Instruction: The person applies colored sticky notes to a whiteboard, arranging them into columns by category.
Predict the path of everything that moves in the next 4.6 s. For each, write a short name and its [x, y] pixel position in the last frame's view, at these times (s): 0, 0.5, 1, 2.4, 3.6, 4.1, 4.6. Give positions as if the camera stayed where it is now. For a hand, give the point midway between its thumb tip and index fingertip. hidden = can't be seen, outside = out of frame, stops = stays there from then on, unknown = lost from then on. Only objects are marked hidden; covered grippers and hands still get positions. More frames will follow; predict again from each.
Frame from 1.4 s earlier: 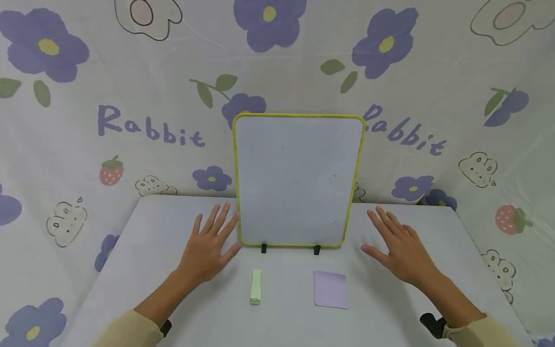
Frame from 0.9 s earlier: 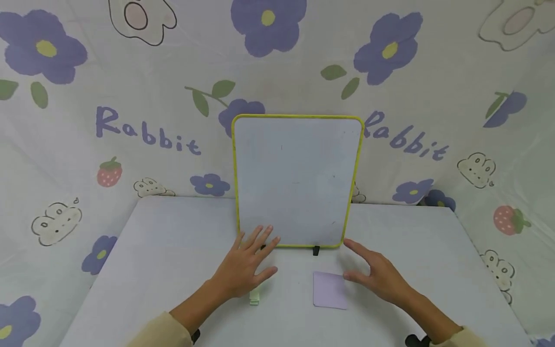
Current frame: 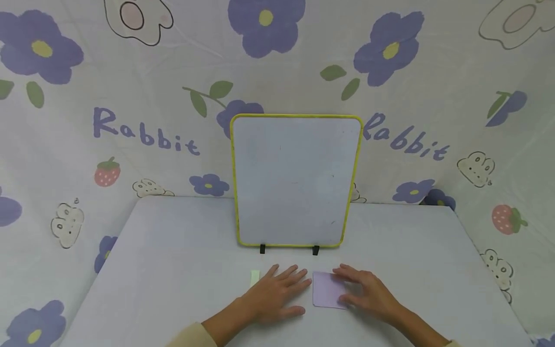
purple square sticky note: [330, 289] [330, 289] [329, 289] [330, 284] [329, 279] [329, 274] [329, 261]
left hand: [310, 282] [316, 289] stops
right hand: [335, 274] [334, 280] [336, 283] [337, 273] [339, 263] [339, 261] [340, 250]

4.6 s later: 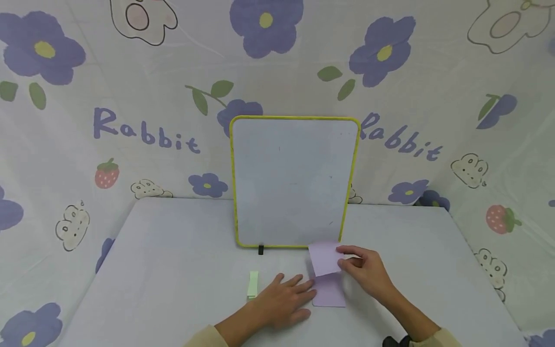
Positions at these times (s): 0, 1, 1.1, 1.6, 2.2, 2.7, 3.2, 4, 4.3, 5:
purple square sticky note: [326, 259] [325, 185] [325, 180] [323, 170] [325, 166] stops
left hand: [316, 289] [315, 224] [312, 212] [311, 177] [314, 171] stops
right hand: [337, 249] [338, 184] [337, 181] [336, 171] [337, 167] [337, 167] [321, 169] [335, 169] [340, 169] [340, 170]

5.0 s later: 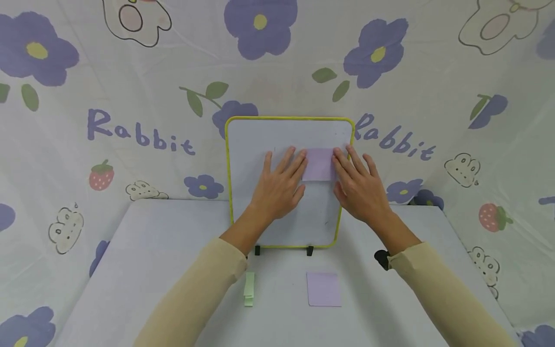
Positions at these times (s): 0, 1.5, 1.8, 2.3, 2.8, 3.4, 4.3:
left hand: [307, 172] [312, 281] [312, 287] unknown
right hand: [335, 171] [331, 274] [331, 278] [331, 279] [331, 275] stops

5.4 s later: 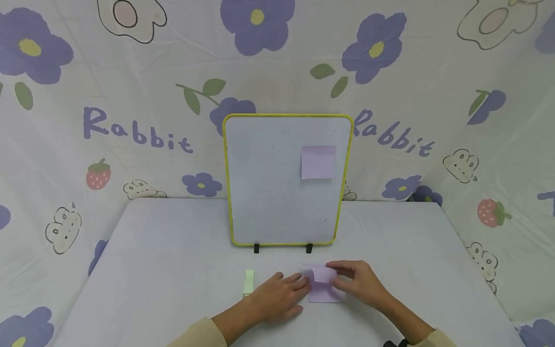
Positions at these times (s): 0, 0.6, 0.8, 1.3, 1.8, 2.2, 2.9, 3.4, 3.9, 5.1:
purple square sticky note: [323, 276] [323, 267] [321, 251] [318, 217] [317, 206] stops
right hand: [328, 265] [329, 247] [330, 236] [331, 209] [329, 199] [327, 199] [326, 200] [326, 201] [326, 202] [320, 204]

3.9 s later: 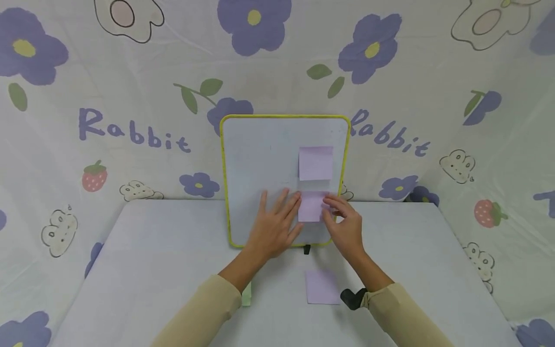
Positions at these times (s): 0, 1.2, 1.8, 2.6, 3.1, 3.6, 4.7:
right hand: [324, 202] [318, 204] [331, 203] [330, 204] [303, 227] [266, 257] [256, 272]

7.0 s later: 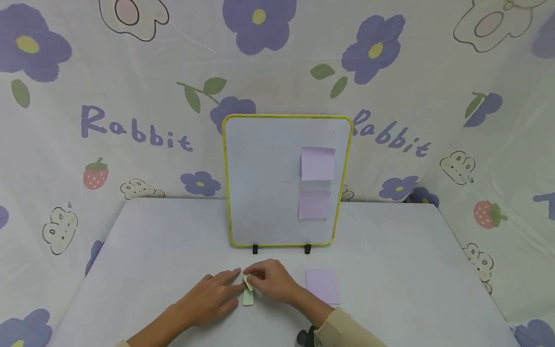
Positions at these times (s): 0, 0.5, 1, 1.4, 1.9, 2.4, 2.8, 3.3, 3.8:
narrow green sticky note: [247, 280] [252, 254] [262, 219] [270, 180] [269, 163] stops
left hand: [251, 281] [250, 279] [251, 280] [251, 279] [252, 279] [254, 275] [260, 253] [268, 171] [271, 167]
right hand: [254, 265] [259, 245] [269, 213] [277, 178] [275, 162] stops

